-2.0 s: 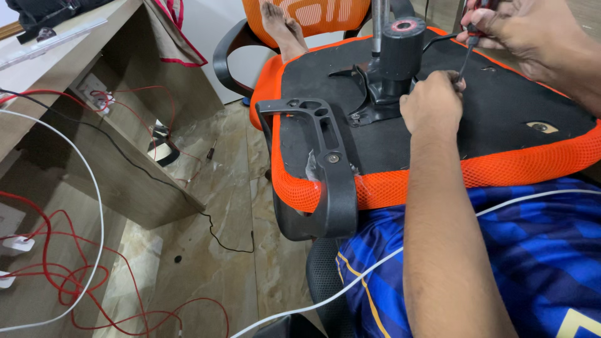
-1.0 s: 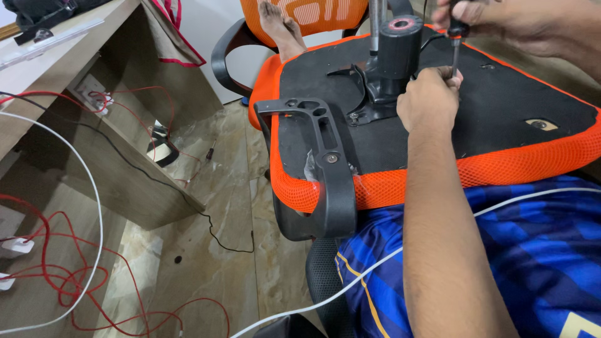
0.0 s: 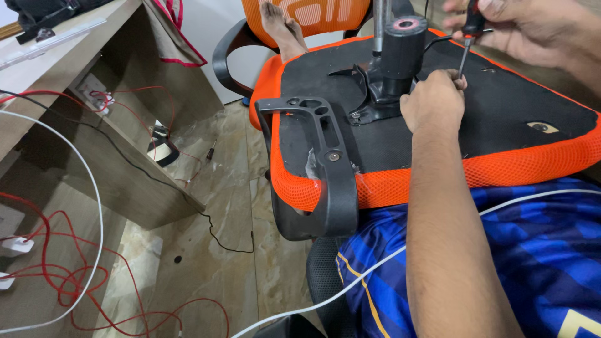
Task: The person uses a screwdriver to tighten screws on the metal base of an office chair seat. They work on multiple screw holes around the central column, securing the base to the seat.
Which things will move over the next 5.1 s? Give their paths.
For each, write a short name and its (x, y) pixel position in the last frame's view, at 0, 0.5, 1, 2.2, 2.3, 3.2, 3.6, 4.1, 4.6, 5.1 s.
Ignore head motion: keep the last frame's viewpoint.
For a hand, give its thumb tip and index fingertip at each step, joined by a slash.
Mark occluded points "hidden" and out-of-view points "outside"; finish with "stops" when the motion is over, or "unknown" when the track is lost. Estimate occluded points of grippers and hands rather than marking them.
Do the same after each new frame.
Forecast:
red and black screwdriver: (470, 35) (478, 36) (469, 39) (367, 53) (361, 57) (362, 56) (360, 59) (348, 57) (346, 58) (342, 57)
left hand: (458, 84)/(462, 88) (470, 88)/(462, 85) (460, 87)/(461, 82) (333, 99)/(331, 92) (335, 105)/(338, 90) (346, 115)/(355, 97) (362, 103)/(362, 100) (358, 102)/(360, 99) (362, 100)/(356, 101) (361, 103)/(353, 92)
right hand: (478, 3)/(472, 9) (476, 7)/(472, 13) (482, 7)/(477, 14) (372, 33)/(365, 20) (364, 35)/(356, 17) (360, 38)/(354, 32) (348, 51)/(346, 27) (344, 58)/(338, 50) (337, 69)/(335, 35) (340, 68)/(332, 34)

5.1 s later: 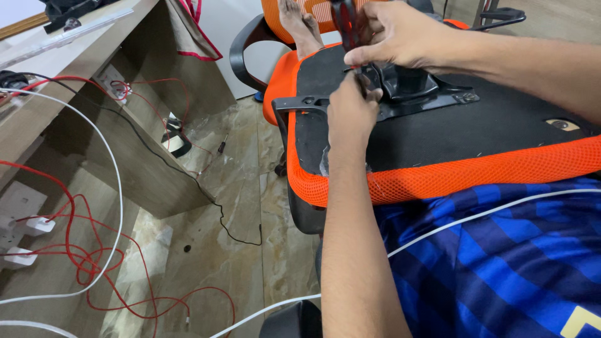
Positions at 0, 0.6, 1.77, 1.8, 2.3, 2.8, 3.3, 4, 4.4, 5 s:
red and black screwdriver: (354, 51) (366, 54) (366, 59) (366, 59) (365, 60) (367, 62) (365, 62) (367, 61) (369, 59) (363, 66)
left hand: (373, 97)/(364, 87) (372, 96)/(370, 93) (374, 101)/(375, 95) (374, 101)/(375, 96) (375, 102)/(372, 86) (379, 106)/(374, 87) (376, 104)/(374, 89) (371, 102)/(376, 96) (372, 101)/(375, 95) (367, 102)/(375, 86)
right hand: (352, 62)/(345, 28) (358, 56)/(353, 25) (361, 66)/(358, 27) (359, 69)/(360, 26) (360, 60)/(357, 28) (355, 56)/(355, 43) (352, 61)/(355, 29) (364, 54)/(359, 43) (369, 39)/(364, 39) (365, 44)/(354, 41)

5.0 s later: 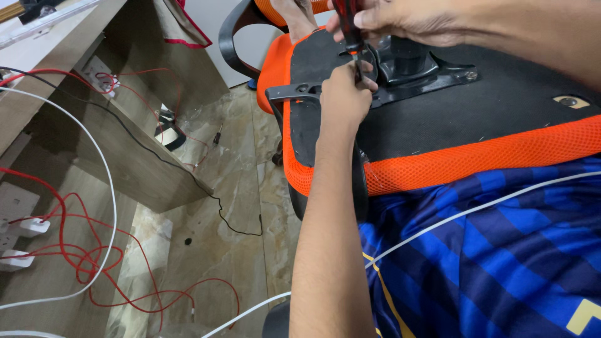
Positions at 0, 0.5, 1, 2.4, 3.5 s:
left hand: (360, 85)/(368, 68) (366, 81)/(371, 73) (366, 74)/(371, 73) stops
right hand: (355, 23)/(343, 20) (355, 19)/(341, 18) (354, 21)/(344, 9) (353, 32)/(342, 20) (358, 37)/(344, 12)

